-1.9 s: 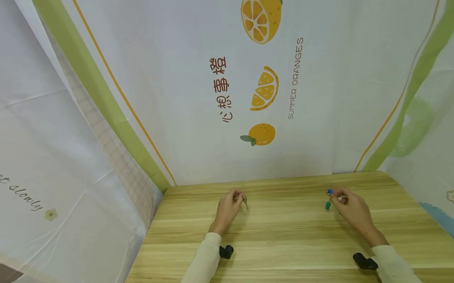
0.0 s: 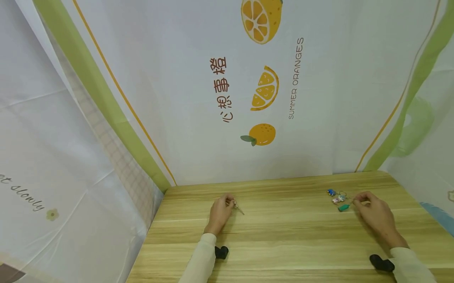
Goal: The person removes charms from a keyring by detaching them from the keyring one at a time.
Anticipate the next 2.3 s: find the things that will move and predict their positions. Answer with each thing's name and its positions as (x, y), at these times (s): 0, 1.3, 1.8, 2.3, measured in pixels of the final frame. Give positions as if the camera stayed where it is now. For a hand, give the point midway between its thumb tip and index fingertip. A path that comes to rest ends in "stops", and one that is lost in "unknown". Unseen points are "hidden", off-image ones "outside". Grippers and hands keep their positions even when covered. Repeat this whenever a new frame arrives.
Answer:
right hand: (352, 200) (361, 205) (359, 204) (335, 195)

